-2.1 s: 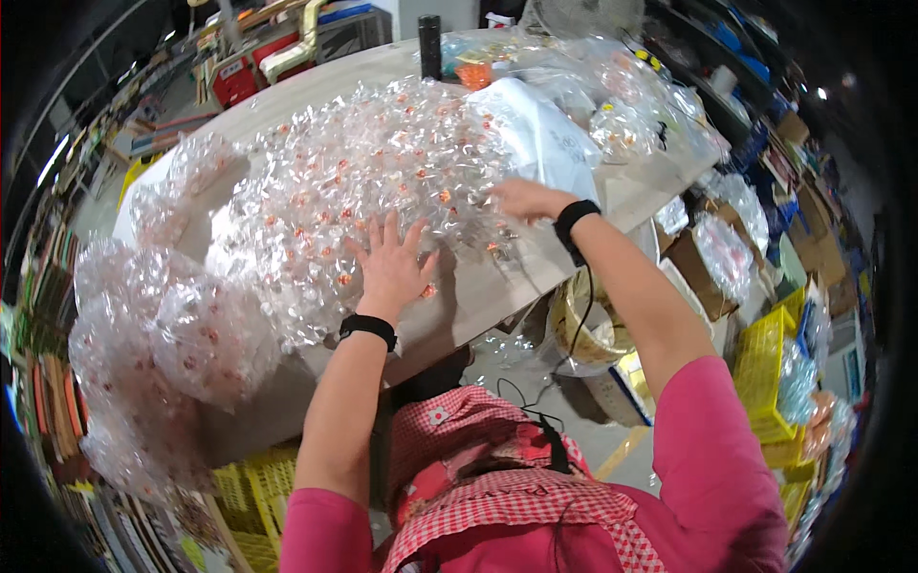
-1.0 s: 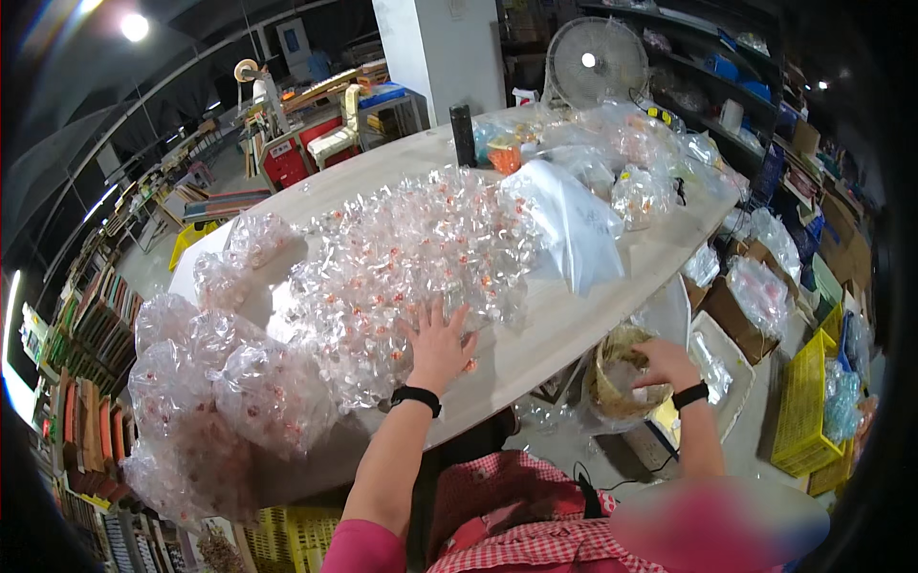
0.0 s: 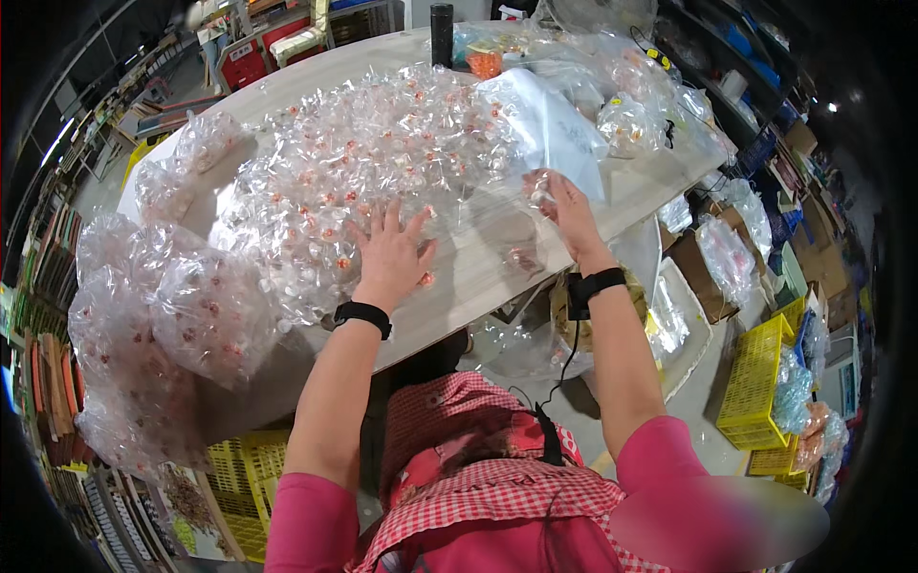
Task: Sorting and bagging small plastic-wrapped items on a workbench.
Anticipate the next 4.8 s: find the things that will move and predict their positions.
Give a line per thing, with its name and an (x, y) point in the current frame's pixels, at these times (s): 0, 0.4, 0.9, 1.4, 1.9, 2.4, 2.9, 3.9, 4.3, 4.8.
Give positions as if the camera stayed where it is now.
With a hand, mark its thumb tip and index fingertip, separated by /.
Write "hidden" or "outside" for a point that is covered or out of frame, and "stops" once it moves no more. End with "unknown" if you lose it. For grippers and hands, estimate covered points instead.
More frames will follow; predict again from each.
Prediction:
handful of clear-wrapped small parts: (539, 191) (558, 183) (546, 188) (510, 214) (514, 200) (545, 200) (574, 236) (599, 245) (630, 287) hidden
left hand: (430, 245)/(421, 211) (431, 246)/(422, 213) (423, 260)/(430, 236) (453, 244)/(457, 217) (458, 208)/(466, 195) (508, 258)/(506, 240) (523, 235)/(528, 219) (584, 256)/(582, 237) (599, 316)/(596, 279) (427, 313)/(412, 277)
right hand: (550, 177)/(532, 177) (582, 165)/(561, 161) (566, 157)/(548, 159) (517, 208)/(511, 193) (530, 199)/(526, 185) (540, 197)/(541, 177) (580, 248)/(582, 203) (614, 263)/(616, 225) (620, 305)/(628, 263) (512, 281)/(509, 270)

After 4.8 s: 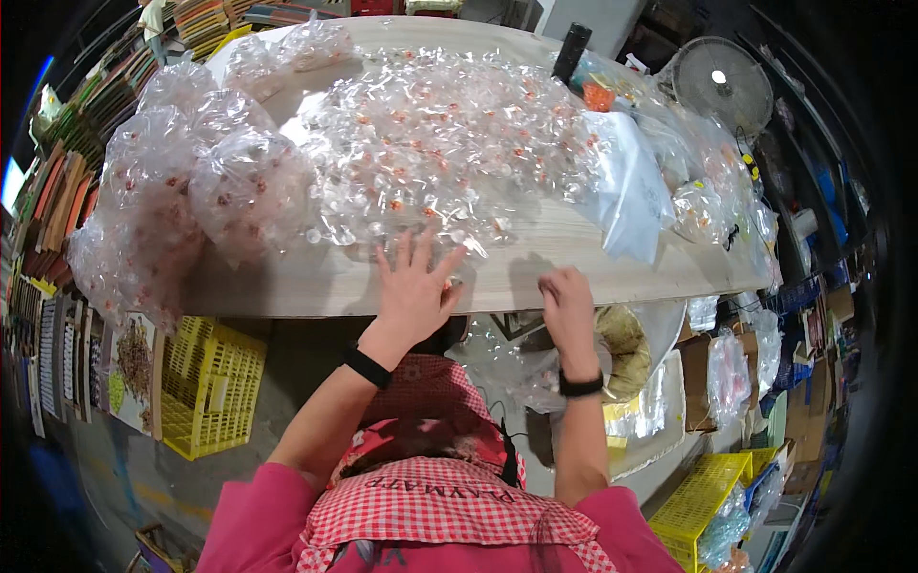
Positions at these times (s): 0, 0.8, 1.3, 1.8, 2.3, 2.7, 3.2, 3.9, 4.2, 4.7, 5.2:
small bunch of clear-wrapped parts: hidden (502, 250) (566, 242) (554, 256) (614, 268) (630, 323) hidden hidden hidden hidden hidden
cluster of wrapped orange and white parts: hidden hidden hidden (480, 250) (485, 274) (487, 283) (475, 269) (487, 268) (488, 265) (489, 264) (505, 270)
left hand: (457, 286)/(460, 247) (471, 287)/(460, 230) (488, 284)/(483, 233) (480, 286)/(481, 253) (474, 303)/(466, 237) (465, 298)/(460, 242) (460, 288)/(465, 256) (472, 274)/(477, 262) (470, 271)/(477, 258) (473, 269)/(478, 255) (484, 274)/(498, 259)
right hand: (544, 296)/(546, 284) (493, 263)/(501, 223) (573, 248)/(574, 224) (554, 266)/(562, 241) (612, 261)/(622, 244) (615, 316)/(644, 290) (478, 292)/(489, 244) (546, 230)/(547, 204) (563, 225)/(555, 215) (593, 211)/(575, 204) (508, 272)/(507, 248)

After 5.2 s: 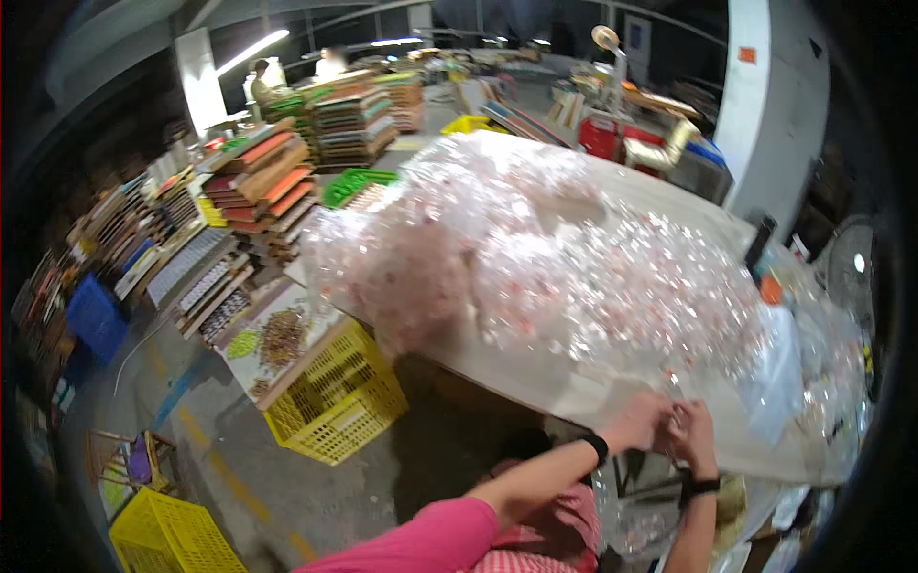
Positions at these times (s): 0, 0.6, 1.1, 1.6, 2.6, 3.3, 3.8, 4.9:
single clear-wrapped small part: hidden hidden hidden hidden (548, 491) outside (610, 407) hidden
left hand: (657, 421)/(672, 412) (649, 466)/(657, 466) (597, 520)/(602, 521) (537, 513)/(548, 509) (543, 506)/(547, 496) outside (616, 413)/(619, 406) (634, 409)/(641, 371)
right hand: (671, 425)/(677, 406) (719, 504)/(728, 496) (720, 539)/(735, 522) outside outside outside (640, 566)/(665, 546) (664, 409)/(674, 373)

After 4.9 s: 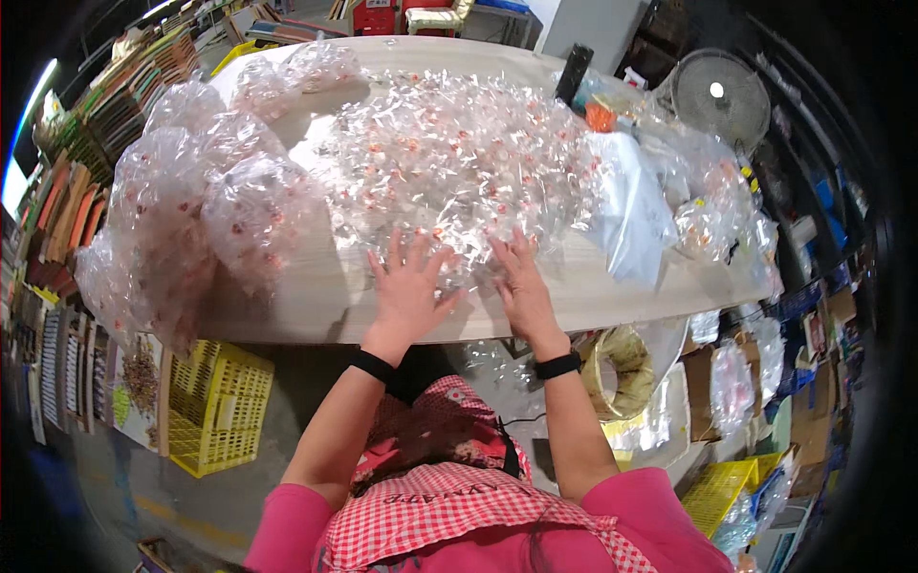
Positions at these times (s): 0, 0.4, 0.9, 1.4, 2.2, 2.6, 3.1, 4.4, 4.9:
few clear-wrapped small parts: hidden hidden hidden hidden hidden hidden (573, 231) (612, 284) (625, 318)
left hand: (458, 294)/(448, 251) (449, 274)/(433, 232) (441, 284)/(431, 265) (451, 301)/(461, 274) (443, 288)/(448, 264) (433, 273)/(435, 252) (428, 275)/(431, 252) (430, 272)/(431, 251) (440, 275)/(440, 253)
right hand: (497, 282)/(490, 241) (532, 282)/(524, 255) (517, 258)/(530, 248) (486, 304)/(488, 271) (619, 369)/(628, 349) (584, 207)/(597, 173) (568, 251)/(571, 223) (606, 264)/(614, 249) (612, 330)/(621, 301)

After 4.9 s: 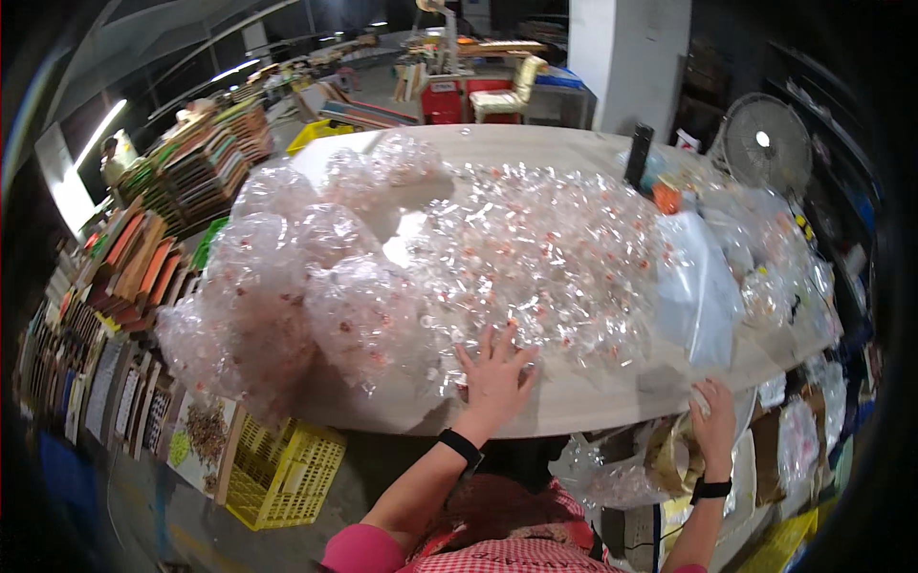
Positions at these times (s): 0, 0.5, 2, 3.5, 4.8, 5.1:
right hand: (687, 413)/(695, 386) (614, 363)/(627, 330) (611, 358)/(611, 333) (713, 437)/(726, 412) (660, 317)/(651, 298) (565, 362)/(563, 336)

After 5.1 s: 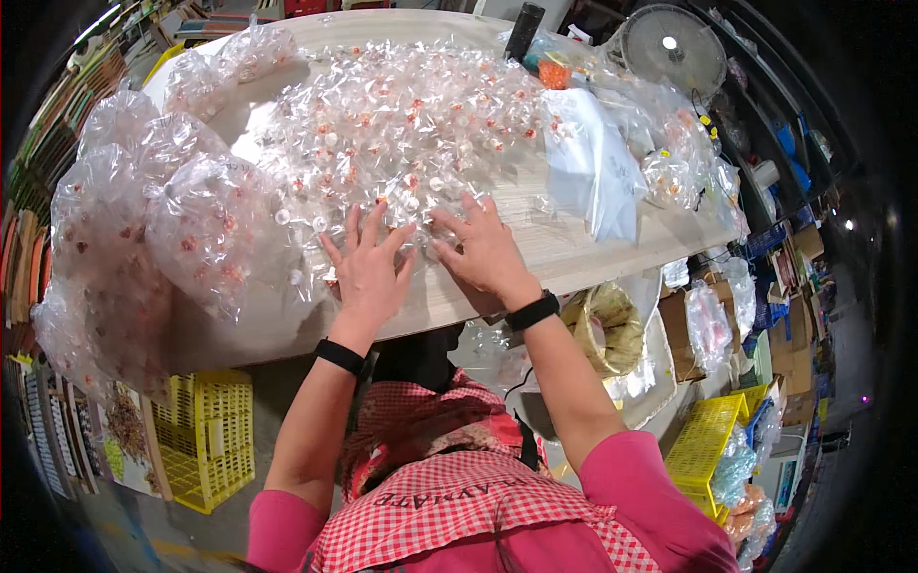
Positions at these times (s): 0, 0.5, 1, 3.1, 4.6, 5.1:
left hand: (408, 254)/(410, 230) (409, 254)/(410, 233) (430, 271)/(446, 245) (405, 264)/(419, 233) (398, 305)/(391, 263) (398, 289)/(402, 267)
right hand: (449, 240)/(442, 210) (539, 260)/(539, 235) (582, 256)/(588, 226) (493, 242)/(496, 212) (444, 246)/(438, 195) (404, 297)/(405, 240)

